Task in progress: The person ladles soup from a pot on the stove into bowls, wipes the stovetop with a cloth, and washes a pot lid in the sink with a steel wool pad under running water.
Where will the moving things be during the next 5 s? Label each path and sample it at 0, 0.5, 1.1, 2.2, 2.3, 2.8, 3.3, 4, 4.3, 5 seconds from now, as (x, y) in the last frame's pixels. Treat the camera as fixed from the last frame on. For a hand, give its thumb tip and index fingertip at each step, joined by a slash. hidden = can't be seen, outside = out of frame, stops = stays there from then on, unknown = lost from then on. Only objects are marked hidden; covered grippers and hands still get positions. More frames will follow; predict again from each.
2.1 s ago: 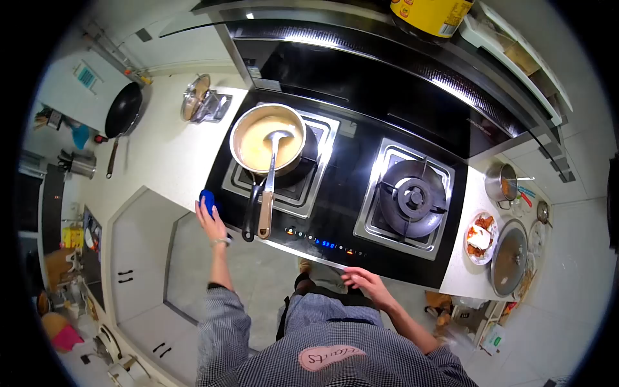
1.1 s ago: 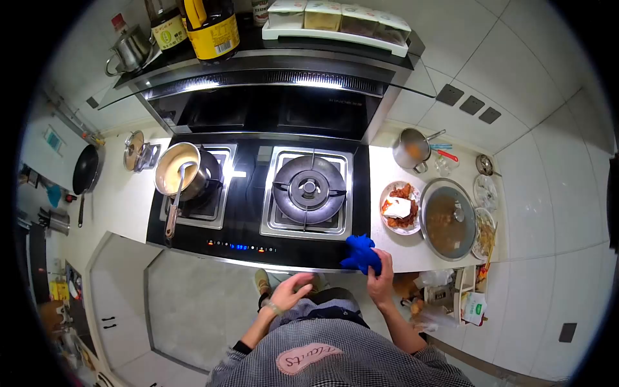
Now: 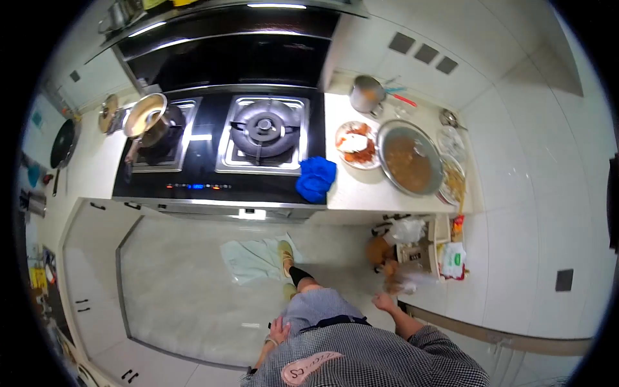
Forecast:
white cabinet door: (343, 219) (343, 219) (343, 219) (343, 219) (343, 219) (343, 219) (343, 219) (343, 219) (325, 251) (288, 229)
cream bowl with green pattern: hidden hidden hidden hidden hidden hidden (378, 246) outside outside (79, 255)
orange-rimmed bear bowl: hidden hidden hidden hidden hidden hidden hidden (314, 355) (220, 376) (106, 248)
orange-rimmed bear bowl: hidden hidden hidden hidden hidden hidden hidden (329, 353) (218, 376) (97, 236)
left hand: (291, 328)/(285, 315) (290, 354)/(283, 350) (368, 295)/(364, 288) (360, 282)/(356, 277) (363, 237)/(356, 231) (348, 183)/(343, 176) (374, 255)/(356, 247) (329, 371)/(317, 355) outside/(214, 376) (101, 261)/(103, 249)
right hand: (371, 300)/(373, 294) (397, 233)/(399, 225) (385, 228)/(391, 217) (362, 174)/(358, 172) (363, 170)/(359, 168) (364, 174)/(360, 171) (380, 245)/(377, 237) (371, 353)/(355, 333) (347, 313)/(334, 301) (195, 217)/(190, 209)

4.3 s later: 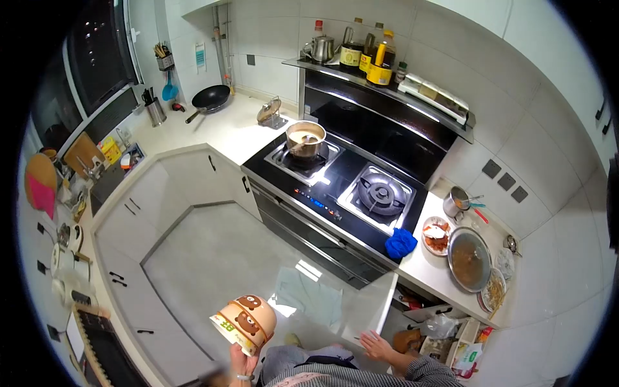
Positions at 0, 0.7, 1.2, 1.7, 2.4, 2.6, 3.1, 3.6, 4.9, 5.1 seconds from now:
white cabinet door: (370, 310) (379, 252) hidden hidden hidden hidden hidden hidden hidden hidden
cream bowl with green pattern: (232, 332) (219, 179) (251, 138) (256, 128) (242, 135) (242, 126) stops
orange-rimmed bear bowl: (244, 324) (231, 186) (259, 150) (258, 143) (257, 153) (256, 151) (256, 137) (251, 134) (272, 146) (273, 146)
orange-rimmed bear bowl: (256, 314) (239, 176) hidden hidden hidden hidden (255, 125) stops
steel ladle with wooden handle: (300, 143) (300, 143) (300, 143) (302, 138) (304, 136) (299, 133) (307, 131) (309, 137) (304, 131) (305, 132)
left hand: (236, 332)/(242, 318) (224, 188)/(227, 185) (246, 144)/(249, 144) (253, 124)/(257, 124) (237, 138)/(236, 141) (248, 139)/(242, 143) (249, 124)/(249, 121) (244, 124)/(244, 122) (262, 130)/(262, 134) (262, 130)/(263, 135)
right hand: (366, 355)/(362, 341) (313, 217)/(312, 210) (308, 165)/(308, 165) (291, 139)/(302, 141) (300, 135)/(306, 137) (298, 135)/(303, 135) (303, 134)/(310, 133) (305, 138)/(310, 137) (312, 129)/(304, 131) (312, 129)/(305, 132)

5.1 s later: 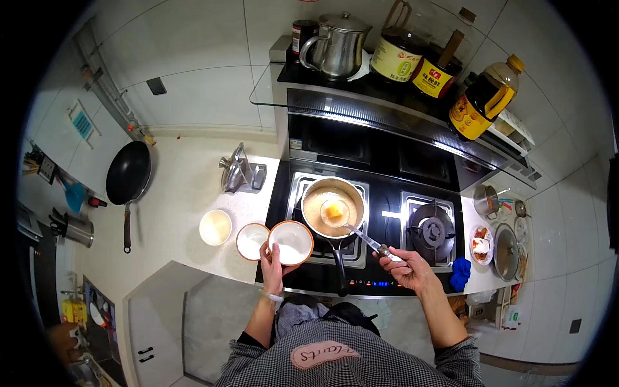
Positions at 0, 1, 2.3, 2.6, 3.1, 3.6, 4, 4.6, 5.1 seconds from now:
steel ladle with wooden handle: (362, 234) (348, 245) (355, 227) (350, 237) (360, 238) (353, 241) (325, 264) (333, 254) (346, 231)
right hand: (393, 248)/(380, 253) (392, 263)/(371, 270) (366, 254)/(363, 255) (376, 249)/(364, 253) (390, 251)/(375, 255) (393, 260)/(373, 267) (361, 285)/(347, 288) (375, 286)/(361, 285) (366, 251)/(361, 255)

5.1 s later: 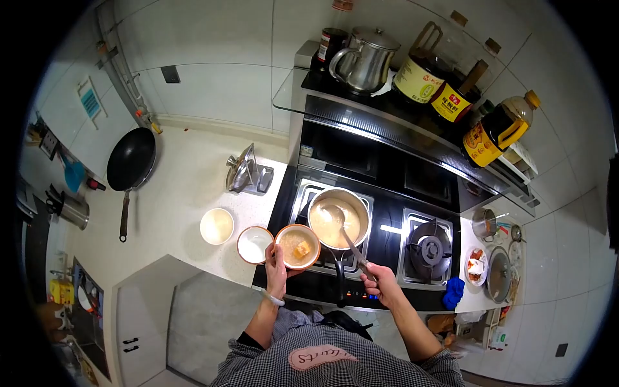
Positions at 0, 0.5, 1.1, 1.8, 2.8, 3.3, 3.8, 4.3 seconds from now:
orange-rimmed bear bowl: (297, 247) (297, 247) (297, 247) (298, 248) (300, 249) (397, 285) (473, 306) (479, 301)
steel ladle with wooden handle: (350, 244) (360, 254) (355, 258) (333, 263) (353, 242) (360, 245) stops
left hand: (277, 247)/(276, 242) (277, 248)/(277, 242) (277, 248)/(277, 243) (277, 247)/(279, 243) (278, 248)/(278, 240) (396, 281)/(390, 272) (476, 300)/(473, 296) (479, 294)/(477, 292)
right hand: (370, 265)/(364, 268) (388, 268)/(374, 272) (395, 281)/(374, 285) (363, 308)/(355, 297) (364, 276)/(374, 259) (430, 306)/(430, 300) (491, 318)/(483, 309) (491, 313)/(484, 306)

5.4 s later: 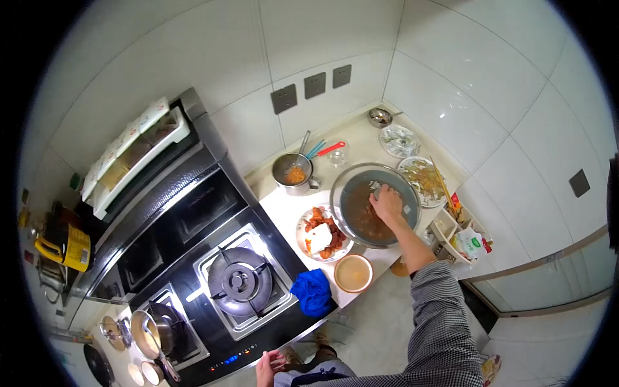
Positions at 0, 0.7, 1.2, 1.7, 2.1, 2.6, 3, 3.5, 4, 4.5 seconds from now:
large glass pot lid: (375, 204) (433, 201) (325, 362) outside hidden hidden hidden hidden hidden hidden
left hand: (266, 353)/(280, 351) (252, 375)/(264, 371) outside outside outside outside outside outside outside outside
right hand: (372, 195)/(385, 189) (426, 201)/(431, 197) (338, 366)/(318, 360) outside unknown

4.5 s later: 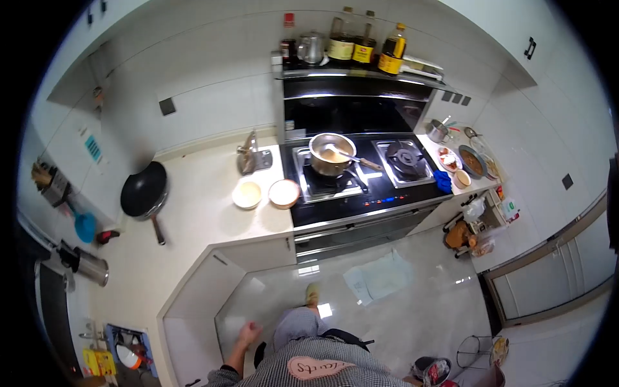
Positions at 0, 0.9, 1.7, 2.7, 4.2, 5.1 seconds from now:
orange-rimmed bear bowl: (283, 193) (289, 199) (322, 191) (327, 175) stops
steel ladle with wooden handle: (352, 158) (352, 149) (357, 143) (366, 135) (350, 149) (359, 145)
left hand: (263, 328)/(256, 325) (295, 209)/(290, 209) (329, 201)/(319, 204) (324, 180)/(320, 185) stops
right hand: (368, 354)/(373, 351) (372, 155)/(368, 149) (379, 133)/(379, 136) (394, 122)/(389, 129) (371, 151)/(365, 149) (380, 137)/(380, 140)

